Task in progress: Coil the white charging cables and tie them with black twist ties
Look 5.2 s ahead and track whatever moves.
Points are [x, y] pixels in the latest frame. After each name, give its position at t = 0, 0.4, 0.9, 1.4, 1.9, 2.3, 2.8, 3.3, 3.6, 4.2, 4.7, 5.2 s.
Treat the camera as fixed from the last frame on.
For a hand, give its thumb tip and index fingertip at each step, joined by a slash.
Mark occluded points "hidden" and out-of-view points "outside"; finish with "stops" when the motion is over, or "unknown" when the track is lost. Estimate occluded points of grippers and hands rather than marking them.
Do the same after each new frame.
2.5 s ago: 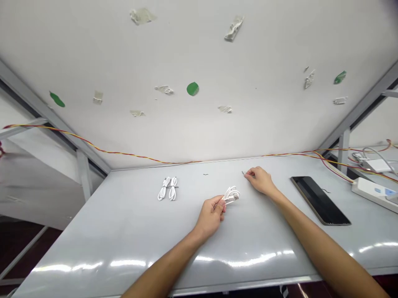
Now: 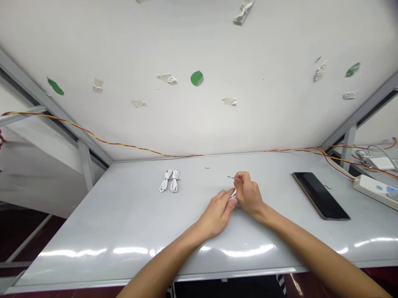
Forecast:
white charging cable: [233, 195] [232, 189] [233, 190] [231, 188] [221, 182] [220, 182] [221, 189] [219, 191] [220, 194] stops
left hand: [237, 199]/[240, 201] [226, 192]/[233, 198] [230, 191]/[228, 186] [228, 190]/[228, 188] [220, 184]/[216, 189] [220, 185]/[215, 192] [224, 188]/[223, 193] [222, 190]/[226, 194] [223, 193]/[231, 194] [225, 196]/[231, 195] [224, 194]/[228, 196] [229, 196]/[230, 194]
right hand: [235, 180]/[234, 182] [239, 169]/[238, 176] [227, 184]/[229, 193] [224, 190]/[226, 193] [222, 190]/[221, 191] [229, 190]/[219, 192] [229, 192]/[225, 197] [228, 191]/[219, 185] [227, 192]/[219, 190] [227, 191]/[220, 191] [225, 194]/[219, 194] [227, 193]/[222, 196]

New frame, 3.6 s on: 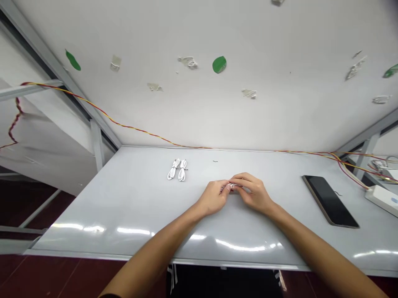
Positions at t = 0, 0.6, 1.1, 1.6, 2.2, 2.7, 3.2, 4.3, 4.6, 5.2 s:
white charging cable: [228, 187] [227, 188] [227, 190] [227, 187] [225, 187] [231, 189] [225, 174] [190, 168] stops
left hand: [231, 187]/[238, 189] [234, 189]/[238, 189] [232, 188]/[235, 191] [238, 190]/[238, 188] [235, 188]/[240, 188] [232, 189]/[233, 188] [224, 179]/[223, 176] [229, 188]/[226, 171] [234, 199]/[226, 174] [234, 199]/[226, 174]
right hand: [236, 186]/[228, 183] [235, 185]/[229, 184] [234, 188]/[227, 187] [235, 187]/[230, 189] [238, 188]/[230, 190] [239, 188]/[229, 191] [235, 186]/[230, 172] stops

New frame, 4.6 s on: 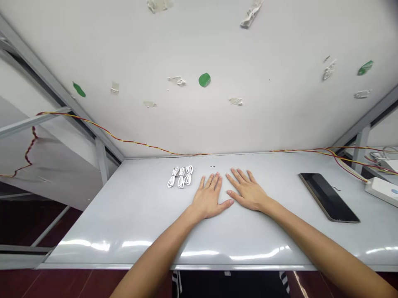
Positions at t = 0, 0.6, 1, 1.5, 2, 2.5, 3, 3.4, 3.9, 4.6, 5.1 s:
white charging cable: [188, 175] [188, 175] [188, 175] [188, 175] [188, 175] [188, 175] [188, 175] [189, 170] [225, 181] [228, 191] [230, 185]
right hand: [228, 193]/[226, 175] [229, 192]/[226, 175] [228, 192]/[226, 175] [228, 193]/[226, 175] [229, 193]/[226, 175] [229, 192]/[226, 175] [227, 190]/[226, 175] [228, 181]/[226, 175] [227, 174]/[224, 174] [226, 177]/[224, 180] [232, 173]/[228, 174]

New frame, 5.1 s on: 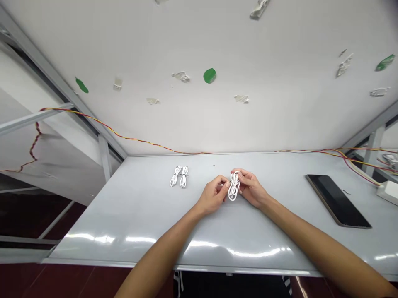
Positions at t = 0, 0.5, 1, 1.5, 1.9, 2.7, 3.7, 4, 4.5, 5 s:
white charging cable: [234, 186] [252, 182] [246, 193] [264, 179] [236, 189] [226, 180] [223, 176] [229, 192] [215, 208] [225, 216]
black twist tie: hidden [230, 184] [229, 180] [248, 176] [263, 172] stops
left hand: [231, 184]/[229, 188] [229, 183]/[227, 188] [226, 182]/[226, 186] [231, 190]/[232, 194] [235, 189]/[236, 187] [218, 178]/[218, 173] [225, 185]/[230, 183] [210, 185]/[211, 184] [121, 205]/[118, 203] [117, 210]/[113, 208]
right hand: [237, 174]/[232, 175] [242, 165]/[247, 175] [233, 178]/[235, 183] [259, 164]/[260, 168] [232, 182]/[228, 167] [237, 177]/[237, 166] [229, 184]/[227, 183] [248, 181]/[249, 180] [332, 188]/[338, 190] [325, 195]/[327, 196]

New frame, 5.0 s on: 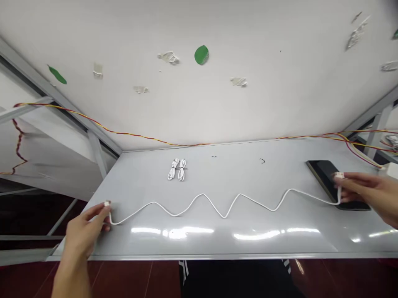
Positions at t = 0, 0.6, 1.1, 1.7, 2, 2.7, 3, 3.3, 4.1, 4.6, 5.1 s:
white charging cable: [224, 207] [226, 200] [229, 180] [229, 190] [233, 193] [235, 187] [231, 192] [236, 191] [233, 177] stops
black twist tie: [262, 161] [262, 161] [262, 161] [262, 161] [262, 161] [262, 161] [262, 161] [262, 161] [240, 167] [237, 173] [234, 170]
left hand: [114, 207]/[111, 204] [220, 194]/[222, 198] [228, 170]/[237, 172] [240, 186]/[238, 178] [228, 175]/[232, 178] [237, 182]/[236, 192] [235, 183]/[236, 190] [240, 190]/[234, 199] [234, 181]/[236, 189] [235, 184]/[237, 189] [232, 180]/[231, 188]
right hand: [325, 181]/[328, 182] [229, 196]/[232, 195] [229, 175]/[229, 171] [232, 176]/[226, 177] [230, 187]/[233, 194] [234, 174]/[241, 187] [235, 178]/[240, 188] [237, 181]/[234, 188] [241, 168]/[240, 168] [234, 180]/[234, 179] [233, 183]/[230, 180]

